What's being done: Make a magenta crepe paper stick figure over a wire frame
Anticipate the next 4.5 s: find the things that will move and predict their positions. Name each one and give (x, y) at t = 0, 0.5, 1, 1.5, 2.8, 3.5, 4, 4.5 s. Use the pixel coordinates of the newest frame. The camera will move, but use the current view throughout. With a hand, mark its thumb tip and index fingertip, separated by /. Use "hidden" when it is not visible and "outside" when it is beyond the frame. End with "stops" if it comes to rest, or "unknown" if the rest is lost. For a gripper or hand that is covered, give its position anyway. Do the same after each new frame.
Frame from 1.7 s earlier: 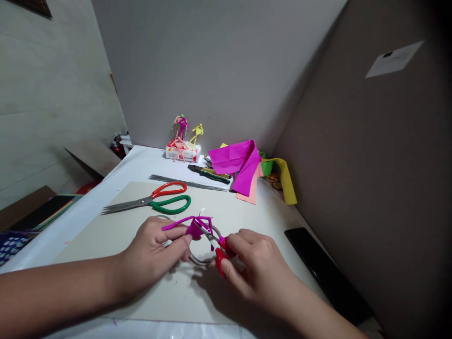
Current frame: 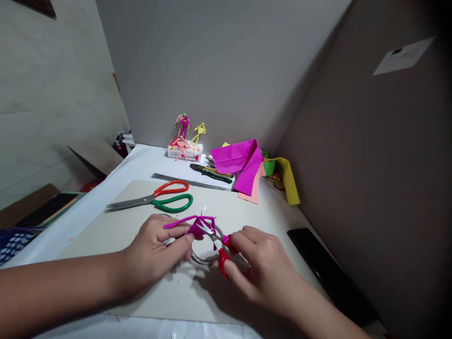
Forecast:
small red-handled scissors: (220, 244) (219, 244) (220, 243) (220, 241) (225, 247) (222, 253) (222, 251) (237, 236)
right hand: (228, 257)/(236, 263) (230, 254)/(236, 263) (230, 253)/(233, 258) (230, 245)/(236, 259) (233, 266)/(241, 267) (231, 268)/(240, 270) (230, 263)/(237, 266) (239, 243)/(245, 257)

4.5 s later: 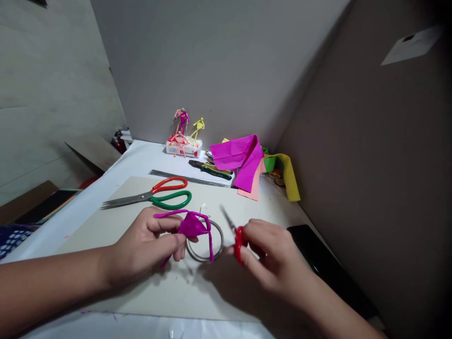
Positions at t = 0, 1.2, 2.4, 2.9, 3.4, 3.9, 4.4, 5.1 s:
magenta crepe paper stick figure: (191, 226) (210, 225) (205, 217) (209, 215) (209, 214) (207, 217) (193, 190) (192, 193)
small red-handled scissors: (236, 234) (242, 211) (248, 224) stops
left hand: (187, 235)/(183, 257) (201, 243)/(208, 257) unknown
right hand: (238, 241)/(244, 254) (230, 222)/(236, 211) (217, 235)/(216, 231) (219, 230)/(222, 231) (222, 231)/(225, 230) (229, 225)/(226, 221) (252, 337)/(243, 338) outside

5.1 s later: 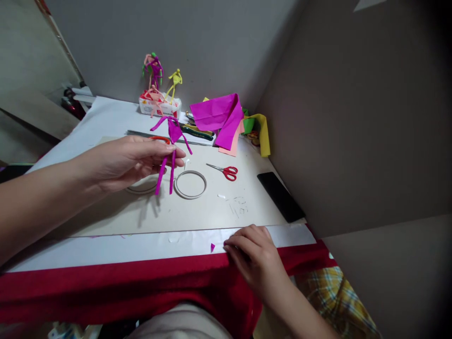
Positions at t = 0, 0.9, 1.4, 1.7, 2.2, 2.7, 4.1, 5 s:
magenta crepe paper stick figure: (174, 132) (185, 150) (193, 165) (194, 174) (194, 180) (193, 182) (196, 182) (200, 180)
left hand: (177, 149)/(182, 155) (177, 160)/(183, 167) (188, 179)/(190, 192) (186, 185)/(179, 200) (187, 190)/(185, 204) (187, 188)/(185, 202) (193, 190)/(192, 202) (193, 188)/(189, 200)
right hand: (231, 245)/(225, 249) (216, 238)/(211, 243) (204, 166)/(206, 169) (191, 176)/(191, 178) (193, 178)/(189, 181) (191, 179)/(190, 182) (196, 181)/(197, 184) (195, 180)/(194, 183)

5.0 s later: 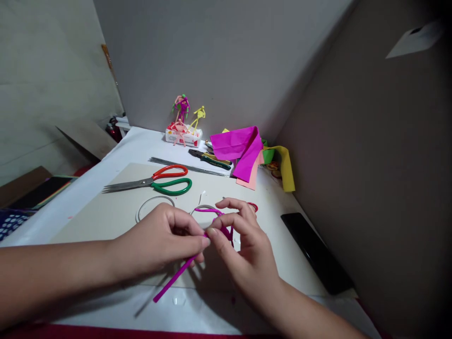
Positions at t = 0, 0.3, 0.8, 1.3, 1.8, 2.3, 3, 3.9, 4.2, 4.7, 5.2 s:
magenta crepe paper stick figure: (219, 231) (215, 231) (219, 226) (208, 201) (207, 198) (206, 194) (211, 204) (211, 205) (209, 206) (207, 200) (216, 210)
left hand: (210, 240)/(205, 257) (207, 244)/(200, 256) (210, 239)/(205, 252) (205, 216)/(201, 221) (203, 213)/(199, 213) (200, 211)/(197, 211) (206, 220)/(203, 227) (207, 235)/(196, 246) (206, 233)/(190, 248) (210, 227)/(198, 240) (218, 235)/(207, 261)
right hand: (214, 230)/(212, 235) (219, 227)/(215, 233) (219, 230)/(211, 230) (207, 316)/(195, 302) outside/(168, 335) (191, 329)/outside (212, 219)/(211, 221) (204, 241)/(204, 241) (205, 240)/(206, 243) (211, 228)/(213, 231) (218, 226)/(216, 230)

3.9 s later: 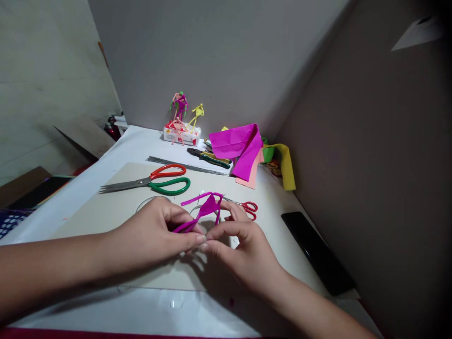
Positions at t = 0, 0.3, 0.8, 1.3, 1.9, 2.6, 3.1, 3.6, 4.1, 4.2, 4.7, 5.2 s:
magenta crepe paper stick figure: (208, 206) (206, 208) (204, 201) (213, 212) (217, 223) (216, 224) (215, 222) (216, 227) (216, 228) (216, 227) (225, 225) (233, 216)
left hand: (204, 238)/(193, 249) (203, 236)/(187, 252) (207, 230)/(194, 244) (215, 238)/(205, 266) (217, 254)/(204, 277) (212, 256)/(201, 281) (208, 242)/(191, 284) (203, 244)/(196, 280) (198, 250)/(196, 276) (198, 248)/(196, 274) (204, 249)/(197, 269) (201, 226)/(214, 215)
right hand: (201, 244)/(201, 244) (202, 244)/(203, 246) (208, 231)/(210, 234) (216, 229)/(213, 233) (222, 237)/(213, 242) (220, 235)/(214, 236) (218, 234)/(211, 238) (215, 232)/(224, 214) (205, 234)/(217, 203) (206, 234)/(217, 203) (214, 227)/(222, 209) (228, 213)/(236, 202)

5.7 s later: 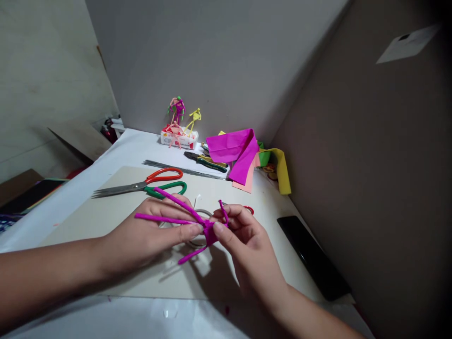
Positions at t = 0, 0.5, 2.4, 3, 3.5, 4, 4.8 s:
magenta crepe paper stick figure: (212, 232) (199, 227) (167, 154) (165, 150) (166, 157) (162, 151) (178, 179)
small red-handled scissors: (247, 210) (237, 209) hidden hidden outside (236, 229) (244, 212)
left hand: (203, 227)/(207, 228) (188, 215)/(172, 234) (153, 145)/(150, 153) (151, 140)/(146, 149) (150, 147)/(147, 154) (149, 143)/(145, 145) (165, 171)/(167, 170)
right hand: (215, 223)/(220, 215) (250, 214)/(248, 221) unknown

